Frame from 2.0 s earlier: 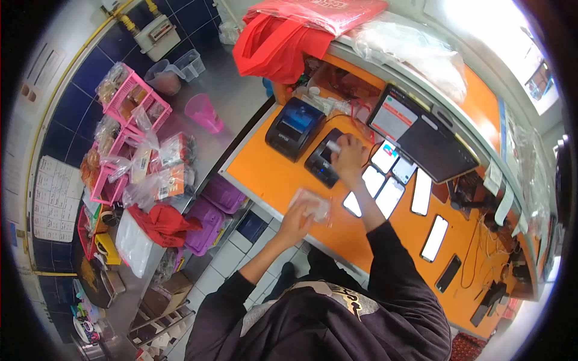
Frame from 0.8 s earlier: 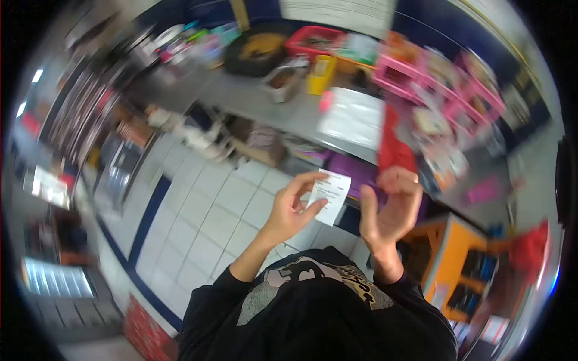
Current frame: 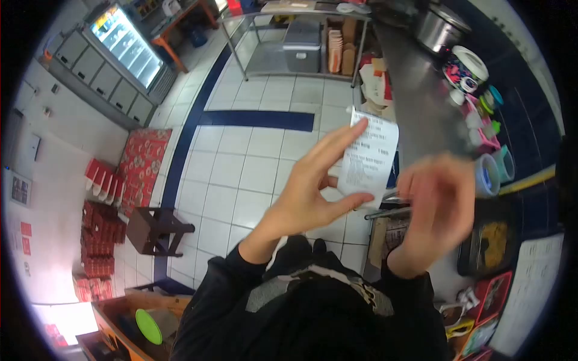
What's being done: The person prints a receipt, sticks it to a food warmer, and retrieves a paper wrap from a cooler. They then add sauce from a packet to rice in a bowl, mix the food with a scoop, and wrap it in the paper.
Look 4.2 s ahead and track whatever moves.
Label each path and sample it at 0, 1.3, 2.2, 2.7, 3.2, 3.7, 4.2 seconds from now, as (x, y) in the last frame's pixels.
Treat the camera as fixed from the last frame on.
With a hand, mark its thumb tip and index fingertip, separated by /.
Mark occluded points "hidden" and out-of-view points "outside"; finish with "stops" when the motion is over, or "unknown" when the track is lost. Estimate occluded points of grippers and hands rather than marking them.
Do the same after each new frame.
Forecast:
white paper receipt: (368, 158) outside outside outside outside outside hidden
left hand: (366, 194)/(363, 117) (270, 58)/(270, 61) (269, 34)/(268, 37) (269, 41)/(268, 45) (268, 48)/(266, 53) (292, 8)/(296, 11) (277, 23)/(280, 28)
right hand: (408, 180)/(418, 181) outside outside outside outside outside (318, 28)/(319, 32)

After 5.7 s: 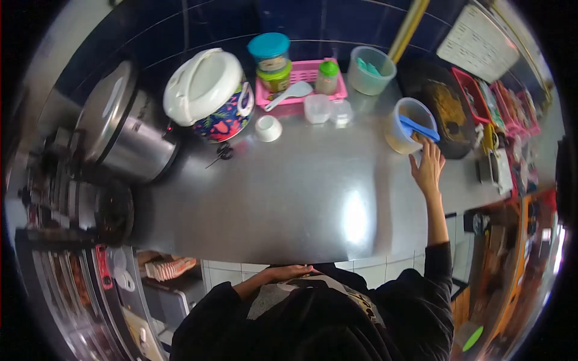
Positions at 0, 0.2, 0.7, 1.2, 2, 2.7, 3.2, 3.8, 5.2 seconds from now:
translucent plastic mixing bowl: (411, 125) (404, 131) (234, 212) (198, 208) stops
blue plastic rice scoop: (418, 128) (415, 128) (232, 220) hidden hidden hidden (219, 193) stops
gray cooler lid: (165, 302) (165, 302) (165, 302) (168, 319) (173, 344) (169, 334) (148, 322) (148, 322) hidden
white paper wrap: hidden hidden hidden hidden hidden (162, 300) (148, 334) (126, 294) (120, 248)
left hand: (314, 269)/(322, 275) (301, 280)/(311, 280) (256, 320)/(258, 318) (172, 301)/(168, 298) (175, 298)/(175, 300) (170, 298)/(166, 303) (192, 326)/(189, 307) (137, 266)/(155, 254) (144, 237)/(138, 226)
right hand: (416, 156)/(421, 145) (399, 147)/(397, 141) (236, 242)/(228, 239) (181, 309)/(173, 301) (178, 344)/(171, 340) (175, 339)/(169, 333) (190, 317)/(188, 305) (183, 267)/(182, 262) (206, 218)/(214, 205)

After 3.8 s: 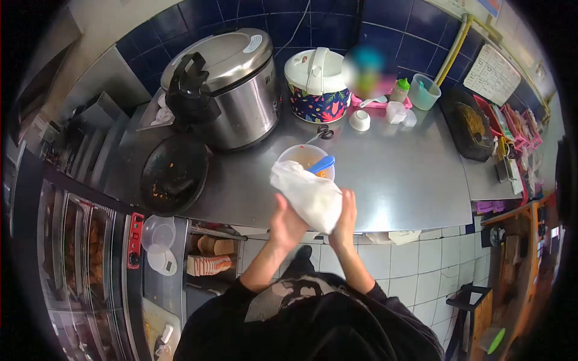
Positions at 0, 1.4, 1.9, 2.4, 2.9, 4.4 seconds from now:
translucent plastic mixing bowl: (306, 163) (306, 163) (329, 186) (347, 179) (397, 166) (398, 169)
blue plastic rice scoop: (321, 164) (321, 164) (333, 181) (357, 190) (413, 181) (414, 157)
white paper wrap: (308, 196) (288, 170) (339, 155) (309, 96) (319, 188) (414, 195)
lump of white rice: hidden hidden (318, 161) (333, 180) (397, 153) hidden
left hand: (279, 192)/(305, 181) (272, 173)/(272, 158) (320, 146)/(332, 130) (304, 96)/(287, 74) (337, 207)/(334, 190) (502, 188)/(503, 186)
right hand: (345, 191)/(335, 192) (330, 172)/(337, 163) (352, 177)/(350, 173) (372, 180)/(372, 181) (421, 176)/(420, 172) (534, 181)/(532, 178)

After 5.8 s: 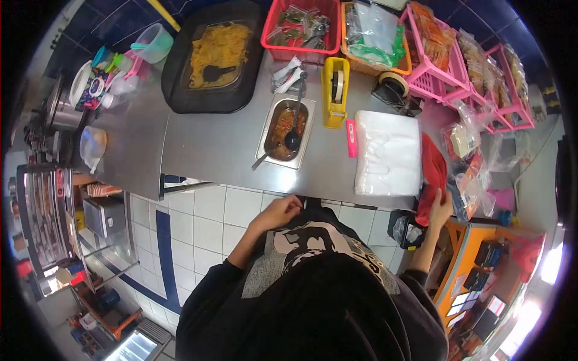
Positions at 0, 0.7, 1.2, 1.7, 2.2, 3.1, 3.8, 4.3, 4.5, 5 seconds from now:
red cloth: (433, 176) (314, 164) (255, 192) (266, 176) (273, 178) stops
black ladle: (296, 119) (296, 119) (296, 119) (296, 119) (296, 119) (296, 119) (302, 126) (282, 159) (281, 157) (287, 159)
metal serving spoon: (264, 158) (264, 158) (264, 158) (270, 168) (286, 118) (285, 96) (281, 99) (281, 99) (283, 95) (308, 96)
left hand: (298, 210)/(299, 205) (318, 199)/(317, 186) (226, 188)/(213, 171) (261, 152)/(261, 147) (251, 165)/(253, 154) (258, 165)/(258, 152) (258, 164)/(259, 153) (256, 164)/(259, 153) (254, 163)/(256, 152) (261, 160)/(262, 152)
right hand: (439, 189)/(441, 192) (308, 153)/(311, 147) (278, 208)/(284, 202) (276, 155)/(260, 142) (292, 109)/(288, 106) (298, 96)/(294, 84) (320, 127)/(318, 121) (298, 161)/(287, 157) (296, 172)/(284, 164) (297, 162)/(299, 161)

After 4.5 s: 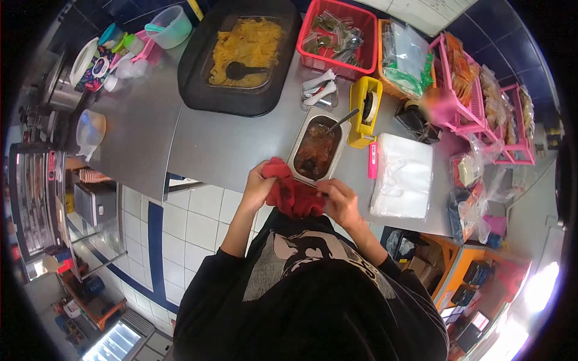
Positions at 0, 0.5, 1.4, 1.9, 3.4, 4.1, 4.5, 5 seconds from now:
red cloth: (291, 190) (290, 193) (454, 214) (449, 194) (442, 171) (442, 171) hidden hidden
small steel sauce pan: (317, 148) (319, 149) (528, 202) (507, 176) hidden hidden hidden hidden
black ladle: (312, 176) (315, 176) (526, 226) hidden hidden hidden hidden hidden
metal serving spoon: (340, 122) (351, 120) (542, 207) hidden hidden hidden hidden hidden
orange sauce packet: hidden hidden hidden hidden (471, 99) (175, 145) (101, 165) (85, 166)
left hand: (279, 177)/(283, 165) (288, 175)/(289, 166) (495, 214)/(500, 207) (488, 179)/(488, 177) (303, 193)/(302, 188) (168, 152)/(171, 140) (97, 166)/(100, 162) (79, 170)/(83, 165)
right hand: (328, 194)/(320, 187) (324, 181)/(325, 179) (521, 223)/(522, 221) (503, 180)/(503, 178) (469, 97)/(472, 98) (177, 135)/(175, 127) (102, 153)/(102, 153) (79, 154)/(79, 151)

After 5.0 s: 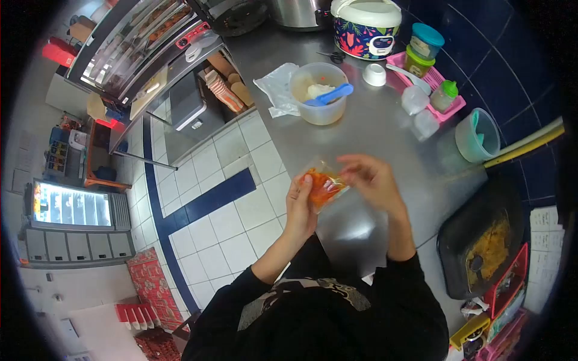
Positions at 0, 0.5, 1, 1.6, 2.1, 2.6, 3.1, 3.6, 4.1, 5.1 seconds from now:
orange sauce packet: (323, 185) (267, 113) (253, 55) (285, 25) (290, 25) (300, 28) (299, 30) (298, 33) (299, 35) (307, 42)
black-handled scissors: (332, 56) (329, 54) (325, 26) (296, 37) (302, 37) (308, 37) (310, 41) stops
left hand: (307, 177)/(314, 172) (261, 112)/(263, 105) (256, 55)/(243, 51) (291, 27)/(272, 19) (298, 29)/(281, 19) (308, 38)/(292, 18) (307, 41)/(292, 18) (306, 46)/(290, 21) (307, 50)/(292, 23) (313, 59)/(301, 29)
right hand: (345, 173)/(342, 162) (337, 55)/(333, 50) (335, 36)/(332, 30) (284, 47)/(306, 44) (297, 56)/(317, 41) (304, 55)/(335, 44) (306, 58)/(341, 48) (304, 60)/(339, 46) (305, 61)/(342, 48) (308, 57)/(348, 47)

